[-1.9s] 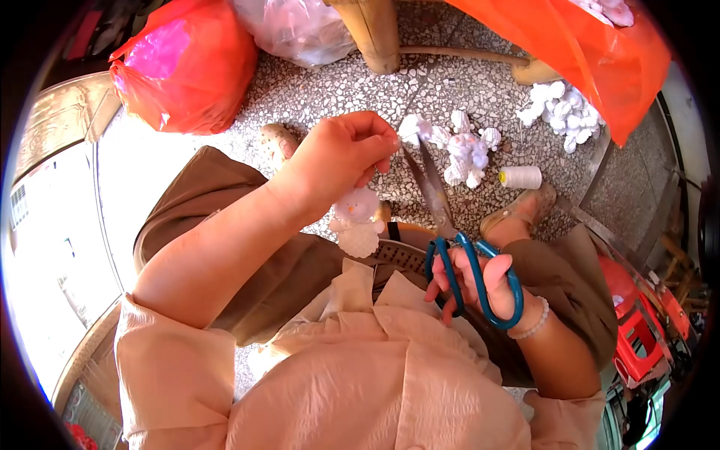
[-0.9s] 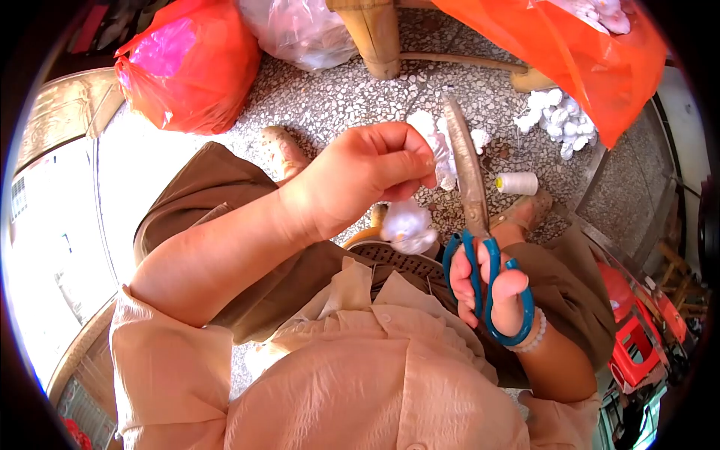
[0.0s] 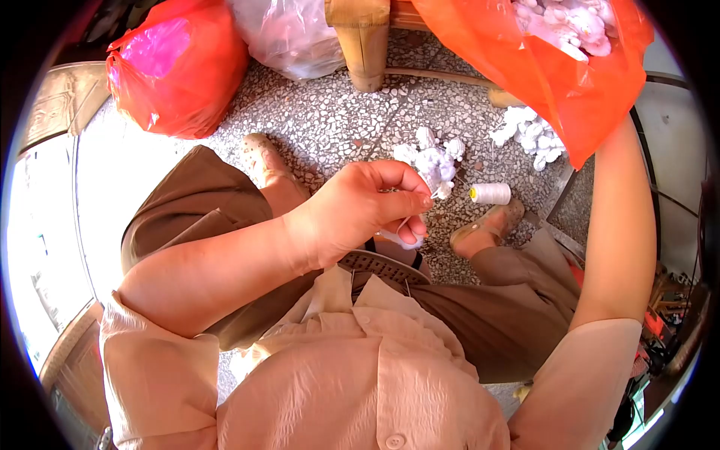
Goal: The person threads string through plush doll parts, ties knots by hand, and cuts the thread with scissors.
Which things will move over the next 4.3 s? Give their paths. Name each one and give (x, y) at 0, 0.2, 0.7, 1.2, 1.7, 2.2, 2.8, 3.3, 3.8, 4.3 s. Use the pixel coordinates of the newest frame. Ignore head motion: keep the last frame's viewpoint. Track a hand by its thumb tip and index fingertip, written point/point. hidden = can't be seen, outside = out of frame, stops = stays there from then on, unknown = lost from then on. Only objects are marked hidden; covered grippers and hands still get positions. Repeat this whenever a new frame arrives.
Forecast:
small white plush doll: (405, 238) (395, 238) (399, 258) (410, 275) (409, 286) (400, 295) (396, 301) (394, 309) (394, 311) (388, 303)
thin white string: (404, 223) (406, 225) (442, 222) (451, 239) (448, 258) (444, 269) (438, 278) (437, 282) (437, 284) (432, 279)
left hand: (424, 197)/(426, 204) (421, 201)/(427, 206) (436, 227)/(437, 232) (442, 243)/(443, 247) (437, 260)/(439, 266) (432, 272)/(430, 277) (433, 278)/(429, 284) (423, 286)/(429, 288) (423, 288)/(423, 293) (423, 283)/(419, 286)
right hand: (583, 62)/(592, 66) (589, 62)/(597, 66) (448, 229)/(448, 221) (462, 236)/(457, 235) (448, 258)/(457, 236) (438, 276)/(448, 250) (436, 283)/(452, 264) (440, 281)/(445, 265) (433, 286)/(445, 270) (446, 273)/(450, 275)

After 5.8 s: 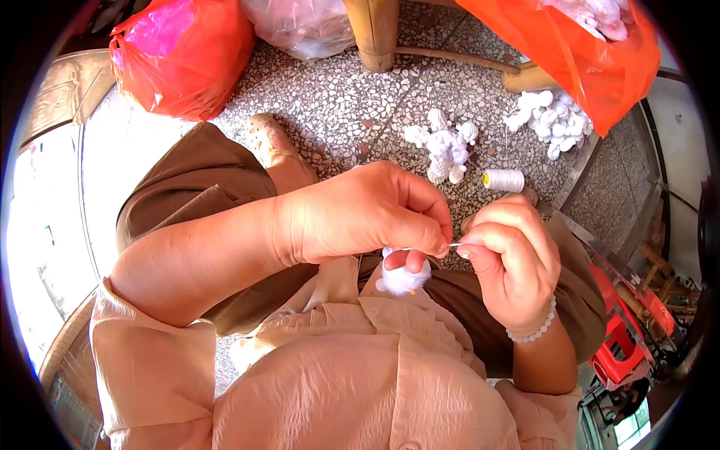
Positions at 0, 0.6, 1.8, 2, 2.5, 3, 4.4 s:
small white plush doll: (403, 276) (410, 272) (417, 254) (425, 245) (443, 224) (461, 203) (443, 196)
left hand: (445, 248)/(444, 254) (442, 244)/(445, 249) (441, 232)/(449, 223) (433, 224)/(457, 224) (437, 246)/(449, 246) (446, 234)/(448, 224) (437, 220)/(445, 213)
right hand: (460, 240)/(474, 233) (464, 235)/(479, 238) (473, 234)/(479, 229) (479, 224)/(478, 226) (465, 228)/(453, 231) (472, 225)/(476, 221) (462, 225)/(463, 217)

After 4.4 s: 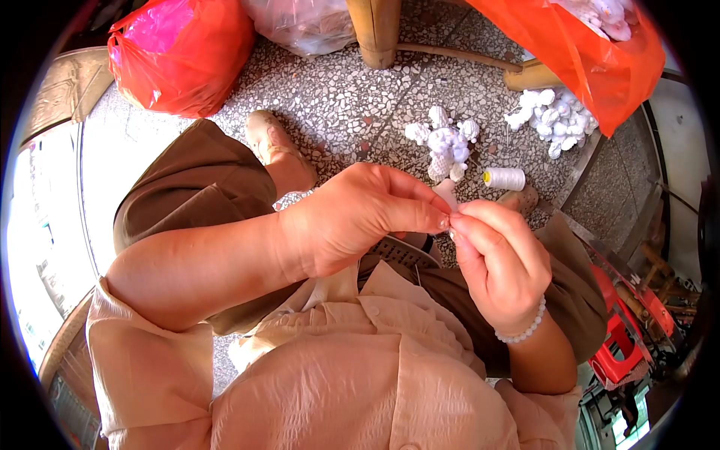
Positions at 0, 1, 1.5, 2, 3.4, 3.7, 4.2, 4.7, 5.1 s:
small white plush doll: (447, 195) (449, 268) (451, 268) (455, 292) hidden hidden hidden (456, 213) (394, 178)
small white plush doll: (446, 143) (446, 143) (446, 143) (446, 143) (446, 143) (446, 143) (468, 221) (461, 215) (453, 208)
thin white string: hidden (456, 223) (453, 221) hidden hidden hidden hidden hidden (477, 166)
left hand: (440, 219)/(448, 212) (433, 224)/(446, 214) (429, 222)/(441, 213) (426, 229)/(440, 222) (387, 125)/(394, 125) (386, 130)/(392, 125) (438, 208)/(451, 179) (542, 185)/(522, 206) (478, 68)/(488, 110)
right hand: (466, 225)/(466, 216) (466, 227)/(467, 231) (455, 228)/(459, 229) (454, 229)/(448, 225) (385, 179)/(392, 180) (381, 179)/(387, 178) (482, 198)/(467, 203) (492, 166)/(488, 152) (466, 189)/(472, 159)

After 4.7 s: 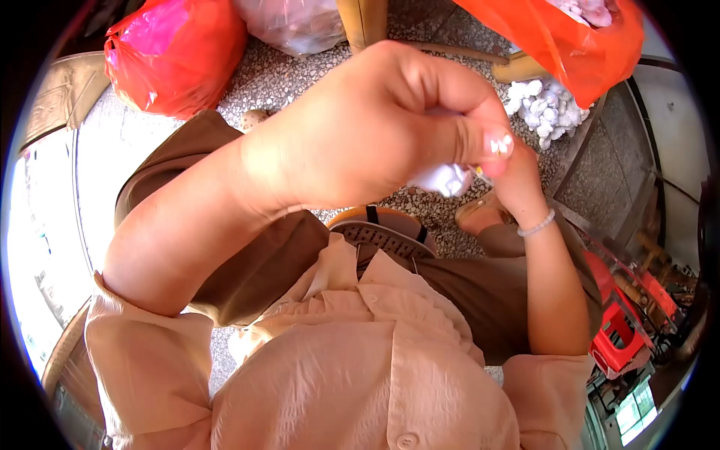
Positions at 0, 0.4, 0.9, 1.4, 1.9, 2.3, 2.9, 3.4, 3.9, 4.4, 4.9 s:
small white plush doll: (441, 178) (381, 143) (384, 136) (377, 125) (346, 175) (348, 172) (346, 174) (338, 172) (345, 168) (357, 188) (368, 205)
small white plush doll: (451, 195) (443, 186) (436, 168) (430, 153) (444, 150) (452, 148) (447, 153) (425, 164) (443, 149) (429, 153) (450, 135)
thin white string: hidden (455, 130) (460, 152) (456, 129) (458, 183) (444, 171) (446, 163) (435, 168) (432, 161) (445, 164) (456, 167)
left hand: (517, 146)/(503, 169) (448, 44)/(463, 84) (552, 53)/(500, 117) (428, 89)/(419, 110) (435, 168)/(423, 171) (424, 166)/(416, 168) (421, 161)/(411, 172) (404, 163)/(396, 170) (408, 149)/(392, 167) (439, 191)/(459, 163) (435, 166)/(433, 171)
right hand: (480, 152)/(476, 138) (457, 176)/(461, 146) (467, 163)/(492, 57) (471, 168)/(442, 115) (481, 164)/(472, 194) (468, 165)/(451, 179) (485, 162)/(468, 183) (476, 175)/(454, 176) (475, 165)/(465, 181) (451, 182)/(445, 196) (478, 172)/(458, 138)

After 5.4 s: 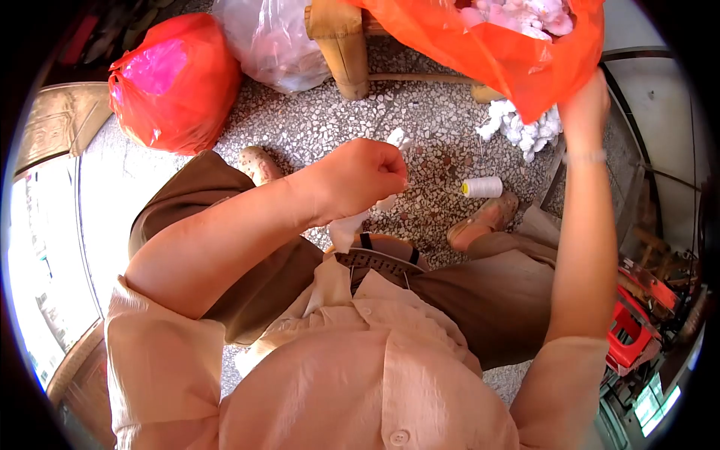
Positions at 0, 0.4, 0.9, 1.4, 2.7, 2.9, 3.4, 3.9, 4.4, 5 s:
teal-handled scissors: hidden hidden (413, 205) (445, 173) hidden hidden hidden hidden hidden hidden
small white plush doll: (348, 228) (321, 210) (325, 176) (366, 158) (396, 186) (404, 189) (386, 198) (406, 220) (426, 243) (443, 211)
small white plush doll: (395, 146) (383, 138) (389, 115) (403, 135) (454, 175) stops
thin white string: hidden hidden hidden (409, 88) (441, 159) (444, 168) (452, 163) hidden hidden hidden
left hand: (401, 187)/(396, 190) (378, 158)/(371, 160) (371, 122)/(371, 123) (404, 94)/(402, 97) (436, 161)/(435, 163) (455, 153)/(452, 160) (447, 168)/(440, 177) (445, 170)/(450, 160) (442, 201)/(447, 193) (428, 200)/(447, 179)
right hand: (558, 63)/(570, 60) (554, 54)/(550, 57) (490, 217)/(406, 261) (541, 198)/(424, 228) (555, 31)/(562, 44) (546, 100)/(556, 101) (456, 163)/(452, 144) (492, 159)/(478, 155) (463, 169)/(447, 180) (462, 178)/(456, 189)

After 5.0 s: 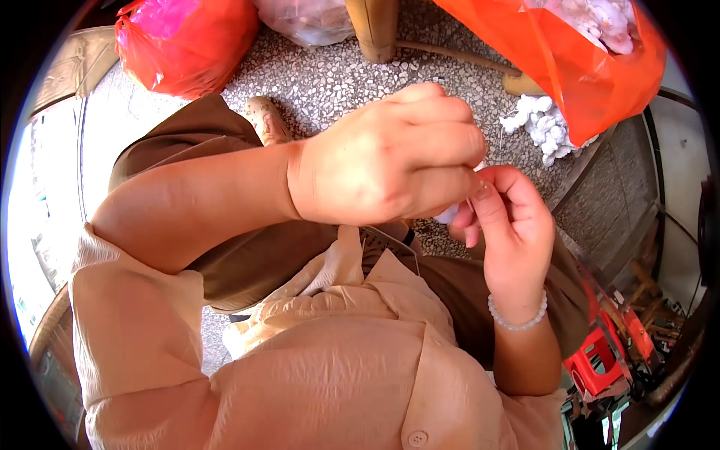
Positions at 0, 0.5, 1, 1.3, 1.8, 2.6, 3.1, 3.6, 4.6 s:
small white plush doll: (449, 213) (445, 221) (452, 204) (452, 200) (455, 148) (451, 150) (454, 149) (449, 152) (442, 198)
thin white string: hidden (468, 195) (475, 183) (474, 176) hidden hidden hidden hidden (448, 179)
left hand: (435, 196)/(462, 180) (445, 183)/(461, 171) (450, 179)/(463, 169) (455, 177)/(464, 173) (463, 167)/(468, 170) (447, 164)/(456, 170) (444, 174)/(451, 174) (439, 172)/(438, 173) (425, 171)/(438, 168)
right hand: (479, 180)/(469, 189) (483, 177)/(465, 181) (487, 180)/(476, 173) (482, 183)/(479, 168) (483, 179)/(477, 166) (466, 180)/(466, 169) (464, 178)/(464, 163) (460, 176)/(464, 163) (453, 184)/(455, 176)

